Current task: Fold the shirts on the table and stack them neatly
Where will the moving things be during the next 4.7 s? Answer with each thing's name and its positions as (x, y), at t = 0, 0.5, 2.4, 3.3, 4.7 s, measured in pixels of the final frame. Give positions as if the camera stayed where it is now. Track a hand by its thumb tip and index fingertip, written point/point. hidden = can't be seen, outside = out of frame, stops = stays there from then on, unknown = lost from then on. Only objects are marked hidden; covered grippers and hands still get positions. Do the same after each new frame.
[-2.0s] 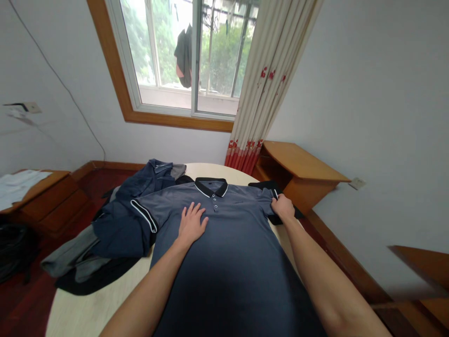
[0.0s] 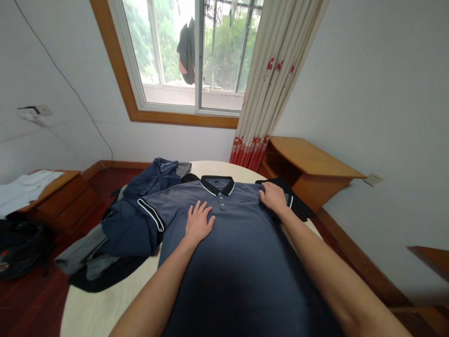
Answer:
blue-grey polo shirt with black collar: (230, 245) (229, 240) (226, 257) (225, 248) (231, 250)
right hand: (261, 191)/(262, 185) (239, 189)/(241, 183) (235, 224)/(232, 217) stops

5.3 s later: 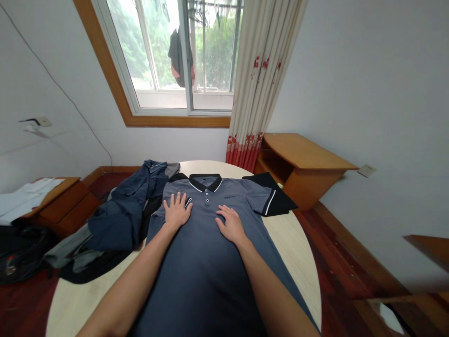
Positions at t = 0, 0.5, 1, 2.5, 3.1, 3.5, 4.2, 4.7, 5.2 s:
left hand: (191, 202)/(186, 194) (201, 212)/(200, 203) (202, 212)/(199, 203) (202, 212)/(200, 202) (184, 203)/(187, 198) (179, 193)/(181, 192) (183, 192)/(178, 184) (177, 215)/(172, 197) (154, 215)/(161, 210)
right hand: (217, 219)/(215, 214) (235, 206)/(233, 201) unknown

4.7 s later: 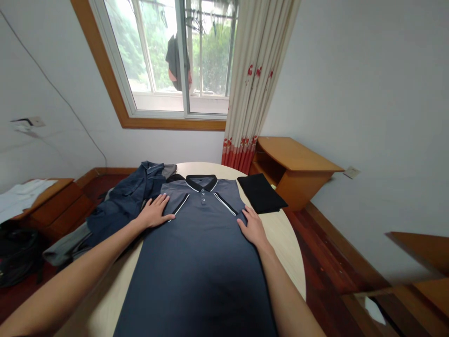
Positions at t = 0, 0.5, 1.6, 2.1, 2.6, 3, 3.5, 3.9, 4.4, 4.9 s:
blue-grey polo shirt with black collar: (202, 243) (203, 249) (203, 245) (203, 245) (202, 251) (216, 253) (214, 243) (215, 240) (219, 242) (220, 238)
left hand: (174, 214)/(169, 196) (152, 214)/(159, 209) (184, 200)/(179, 191) (165, 246)/(163, 230) (146, 289)/(147, 267) (195, 314)/(205, 286) (161, 203)/(168, 194) (164, 190)/(169, 191) (191, 185)/(194, 182) (193, 191)/(190, 184)
right hand: (239, 219)/(240, 211) (239, 220)/(240, 212) (239, 220)/(240, 212) (239, 219)/(240, 211) (222, 237)/(222, 231) (206, 250)/(204, 248) (193, 296)/(191, 268) (199, 304)/(192, 265) (212, 322)/(198, 319) (219, 330)/(199, 316)

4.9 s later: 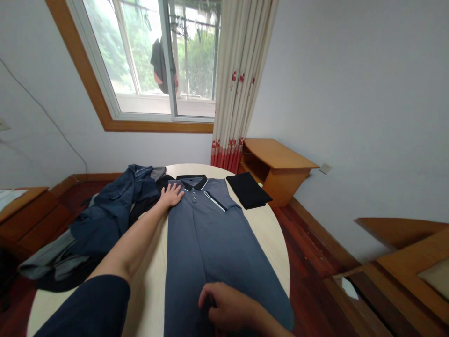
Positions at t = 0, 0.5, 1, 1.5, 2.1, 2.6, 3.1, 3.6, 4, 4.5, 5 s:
blue-grey polo shirt with black collar: (212, 236) (209, 234) (209, 234) (209, 234) (212, 238) (203, 237) (206, 230) (205, 232) (207, 228) stops
left hand: (184, 191)/(181, 185) (191, 216)/(188, 203) outside/(203, 319) (200, 318)/(207, 301) (199, 314)/(210, 283) (213, 293)/(226, 279) (226, 308)/(231, 298) (234, 307)/(231, 307) (231, 302)/(226, 296) (200, 263)/(197, 239) (203, 267)/(196, 239)
right hand: (214, 316)/(195, 307) (210, 250)/(207, 246) (217, 237)/(215, 232) (238, 241)/(240, 232) (254, 264)/(251, 260) (230, 252)/(227, 250) (219, 187)/(219, 186) (201, 189)/(202, 185) (197, 187)/(200, 180) (194, 180)/(200, 173) (201, 212)/(201, 199)

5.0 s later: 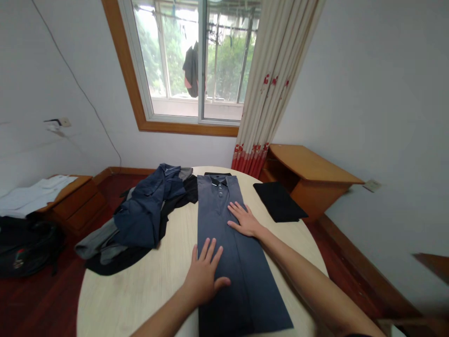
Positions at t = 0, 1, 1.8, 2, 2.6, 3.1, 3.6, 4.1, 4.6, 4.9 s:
blue-grey polo shirt with black collar: (228, 236) (228, 236) (225, 237) (225, 218) (224, 235) (221, 261) stops
left hand: (230, 280)/(222, 248) (188, 314)/(200, 311) (203, 247)/(202, 248) (202, 206)/(204, 203) (193, 287)/(190, 271) (200, 231)/(193, 223) (206, 221)/(201, 219) (202, 217)/(195, 209) (199, 217)/(198, 211) (199, 214)/(198, 209)
right hand: (227, 219)/(227, 205) (274, 292)/(256, 277) (277, 248)/(269, 249) (256, 203)/(252, 209) (261, 280)/(262, 273) (245, 235)/(246, 227) (245, 226)/(241, 224) (246, 223)/(240, 218) stops

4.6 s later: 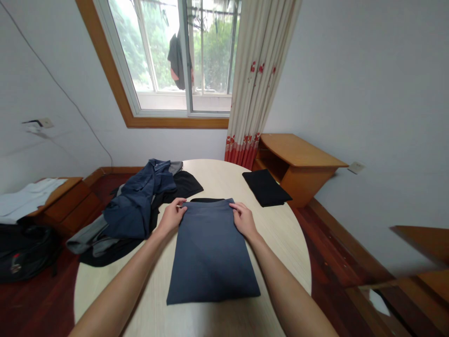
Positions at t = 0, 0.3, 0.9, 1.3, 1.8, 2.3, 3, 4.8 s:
blue-grey polo shirt with black collar: (210, 246) (210, 246) (211, 248) (211, 248) (210, 246) (209, 246) (210, 245) (203, 230)
left hand: (187, 208)/(187, 202) (186, 204)/(186, 200) (204, 223)/(206, 211) (194, 220)/(188, 208) unknown
right hand: (233, 210)/(226, 206) (234, 211)/(228, 204) (214, 224)/(211, 211) (223, 216)/(224, 204) (231, 218)/(233, 208) (231, 217)/(231, 207) (225, 223)/(224, 212) (225, 228)/(228, 212)

